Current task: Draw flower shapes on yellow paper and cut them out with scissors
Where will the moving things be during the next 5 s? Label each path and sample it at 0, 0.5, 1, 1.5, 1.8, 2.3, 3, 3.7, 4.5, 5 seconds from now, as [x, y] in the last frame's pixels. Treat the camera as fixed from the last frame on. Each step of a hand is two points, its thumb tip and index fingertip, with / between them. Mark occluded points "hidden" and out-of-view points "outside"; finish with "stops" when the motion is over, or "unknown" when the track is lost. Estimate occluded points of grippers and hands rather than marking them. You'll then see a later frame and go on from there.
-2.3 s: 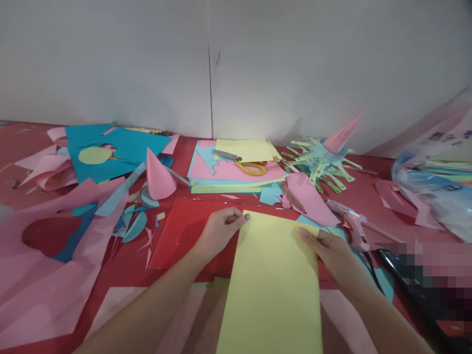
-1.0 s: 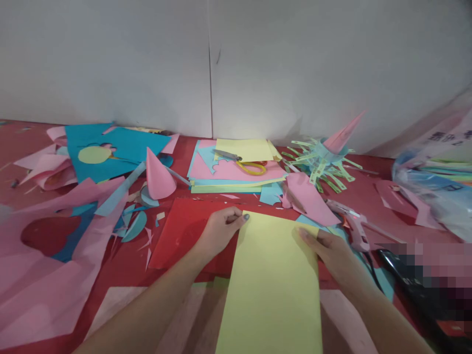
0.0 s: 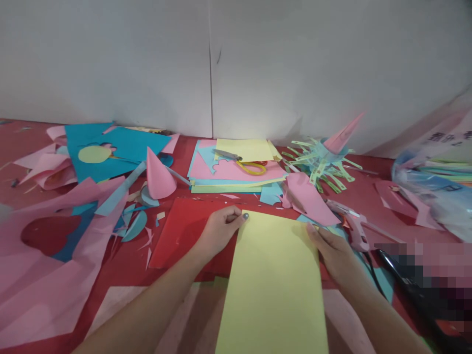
stack of yellow paper sheets: [276, 281] [271, 278] [268, 271] [269, 261] [262, 255] [268, 249] [262, 238] [260, 244] [281, 224] [256, 222]
left hand: [248, 216]/[241, 226] [242, 212]/[239, 221] [239, 208]/[235, 217] [236, 203]/[233, 212] [230, 201]/[228, 209] [228, 200]/[226, 209] [219, 196]/[219, 201] [226, 197]/[223, 205] [242, 212]/[247, 210] [217, 196]/[217, 188]
right hand: [305, 226]/[294, 237] [297, 231]/[294, 247] [291, 237]/[284, 248] [288, 240]/[284, 255] [286, 245]/[285, 257] [292, 232]/[299, 248] [292, 234]/[289, 239] [295, 239]/[293, 244] [322, 223]/[329, 246] [295, 235]/[299, 250]

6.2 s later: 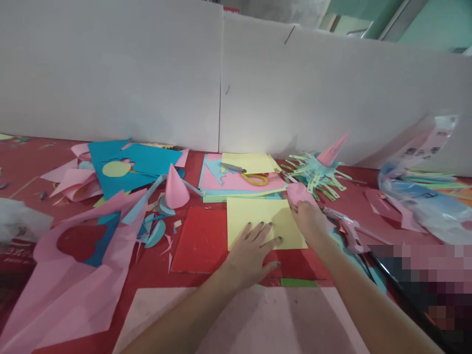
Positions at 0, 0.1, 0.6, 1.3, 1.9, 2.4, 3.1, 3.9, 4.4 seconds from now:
stack of yellow paper sheets: [264, 222] [264, 222] [264, 222] [264, 222] [259, 220] [259, 217] [257, 215] [260, 209] [259, 212]
pink pencil: hidden hidden hidden hidden [299, 238] [295, 228] [303, 238] [287, 232] [288, 232]
left hand: [280, 265]/[281, 239] [281, 264]/[281, 239] [272, 249]/[279, 237] [270, 247]/[278, 236] [268, 244]/[274, 232] [266, 242]/[271, 231] [261, 240]/[266, 233] [261, 236]/[266, 223] [269, 251]/[263, 234]
right hand: [294, 208]/[297, 210] [295, 208]/[297, 210] [295, 211]/[294, 211] [307, 208]/[304, 207] [284, 216]/[282, 216] [280, 213]/[272, 219] [291, 215]/[283, 219] [276, 216]/[272, 214] [276, 214]/[274, 214]

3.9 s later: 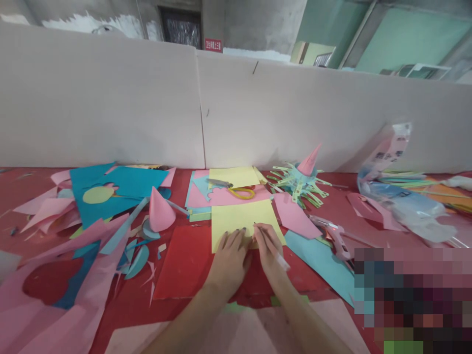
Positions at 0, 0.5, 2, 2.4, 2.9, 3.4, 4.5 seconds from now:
pink pencil: [271, 247] [273, 247] [272, 240] [272, 240] [271, 241] [267, 248] [257, 246]
left hand: [249, 252]/[253, 238] [257, 268]/[252, 250] [253, 278]/[241, 255] [251, 278]/[240, 256] [252, 278]/[240, 257] [250, 277]/[241, 257] [245, 273]/[241, 257]
right hand: [260, 230]/[256, 229] [260, 229]/[258, 228] [255, 229]/[256, 238] [254, 228]/[255, 244] [253, 230]/[255, 245] [245, 236]/[250, 249] [240, 234]/[245, 249]

